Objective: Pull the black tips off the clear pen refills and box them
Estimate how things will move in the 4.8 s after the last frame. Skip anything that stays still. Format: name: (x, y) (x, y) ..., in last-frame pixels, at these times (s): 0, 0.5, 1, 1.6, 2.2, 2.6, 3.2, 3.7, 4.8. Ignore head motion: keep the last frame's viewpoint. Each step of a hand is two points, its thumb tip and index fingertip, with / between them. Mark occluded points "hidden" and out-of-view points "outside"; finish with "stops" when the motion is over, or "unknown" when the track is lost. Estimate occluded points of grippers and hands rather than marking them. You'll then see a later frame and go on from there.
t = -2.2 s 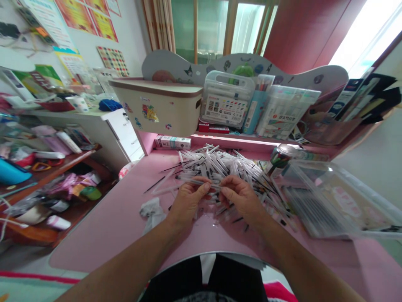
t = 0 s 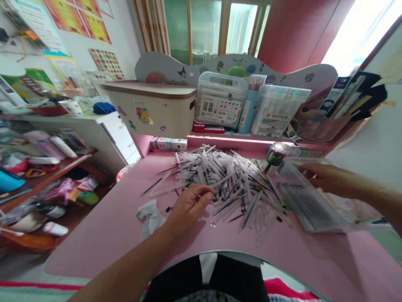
clear pen with black tip: hidden hidden hidden (220, 189) (220, 184) (221, 187) (222, 187) (220, 182) (209, 186)
left hand: (212, 195)/(215, 197) (208, 191)/(211, 192) (211, 195)/(213, 195) (214, 201)/(217, 194) (211, 196)/(214, 191) (211, 195)/(215, 194) (206, 194)/(212, 191) (207, 197)/(214, 195) (206, 190)/(206, 189)

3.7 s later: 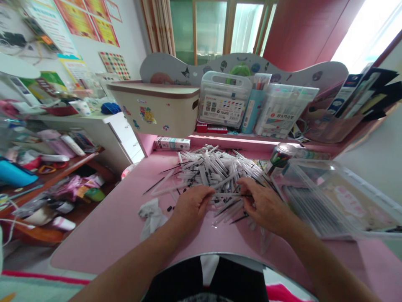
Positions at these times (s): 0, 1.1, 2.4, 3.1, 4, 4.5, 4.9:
clear pen with black tip: (222, 183) (210, 187) (226, 191) stops
left hand: (209, 198)/(216, 196) (207, 190)/(207, 189) (212, 198)/(218, 194) (211, 200)/(219, 195) (211, 197)/(219, 194) stops
right hand: (248, 198)/(236, 187) (250, 209)/(249, 213) (247, 193)/(243, 193) (244, 188)/(246, 197) (244, 189)/(244, 194) (244, 189)/(243, 196) (243, 189)/(241, 193)

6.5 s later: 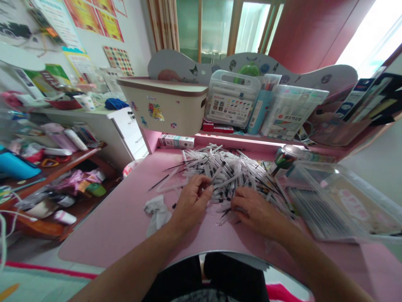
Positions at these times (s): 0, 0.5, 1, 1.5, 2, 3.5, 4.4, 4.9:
clear pen with black tip: (213, 177) (202, 170) (200, 179) (214, 185) (217, 183) (215, 190) (343, 189) hidden
left hand: (212, 187)/(212, 187) (209, 182)/(208, 179) (215, 187)/(209, 185) (210, 180)/(210, 182) (208, 180)/(210, 180) (225, 193)/(224, 192) (216, 191)/(212, 177) (216, 192)/(213, 179)
right hand: (237, 208)/(233, 211) (225, 203)/(226, 206) (228, 201)/(225, 202) (236, 185)/(238, 183) (235, 186)/(239, 187) (229, 198)/(231, 198) (334, 185)/(325, 163) unknown

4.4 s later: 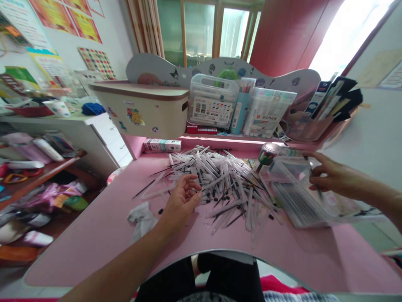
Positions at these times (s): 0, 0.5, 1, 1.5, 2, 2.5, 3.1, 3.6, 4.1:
clear pen with black tip: hidden hidden hidden (226, 208) (226, 208) (226, 208) (224, 207) (220, 196) (218, 193)
left hand: (201, 193)/(197, 179) (201, 194)/(199, 181) (201, 193)/(198, 181) (201, 193)/(198, 181) (202, 194)/(201, 186) (204, 197)/(206, 194) (212, 212)/(216, 208) (206, 205)/(210, 203) (205, 202)/(208, 203)

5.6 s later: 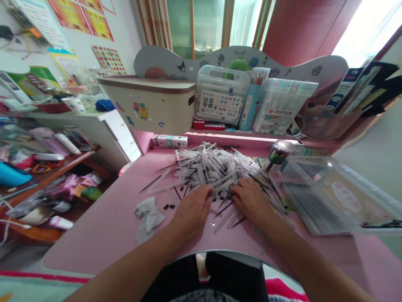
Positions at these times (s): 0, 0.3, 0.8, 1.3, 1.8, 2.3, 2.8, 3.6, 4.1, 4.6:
clear pen with black tip: (220, 188) (221, 187) (223, 190) (222, 191) (222, 191) (222, 191) (222, 191) (224, 194) (183, 166) (180, 167)
left hand: (210, 198)/(214, 198) (209, 200)/(215, 197) (210, 201)/(216, 197) (209, 201)/(216, 196) (208, 200)/(215, 196) (208, 199)/(215, 195) (207, 198)/(214, 195) (211, 200)/(217, 199) (193, 178)/(193, 174) (193, 178)/(190, 174)
right hand: (234, 196)/(233, 197) (237, 191)/(234, 189) (241, 182)/(240, 179) (239, 184)/(238, 184) (239, 188)/(239, 187) (239, 191)/(237, 188) (241, 190)/(238, 187) (239, 187)/(242, 198) (247, 186)/(242, 178) (213, 213)/(205, 208)

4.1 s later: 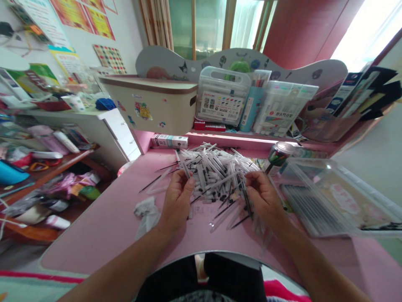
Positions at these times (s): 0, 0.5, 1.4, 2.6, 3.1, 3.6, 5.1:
clear pen with black tip: (184, 166) (181, 168) (189, 174) (205, 187) (206, 189) (206, 190) hidden
left hand: (194, 179)/(193, 174) (194, 178)/(190, 174) (201, 182)/(196, 179) (205, 182)/(200, 184) (208, 186)/(204, 188) (212, 188)/(207, 188) (147, 225)/(158, 225)
right hand: (247, 187)/(242, 179) (213, 214)/(205, 209) (212, 208)/(209, 205) (224, 201)/(220, 203) (222, 201)/(218, 203) (224, 200)/(219, 204) (328, 188)/(335, 197)

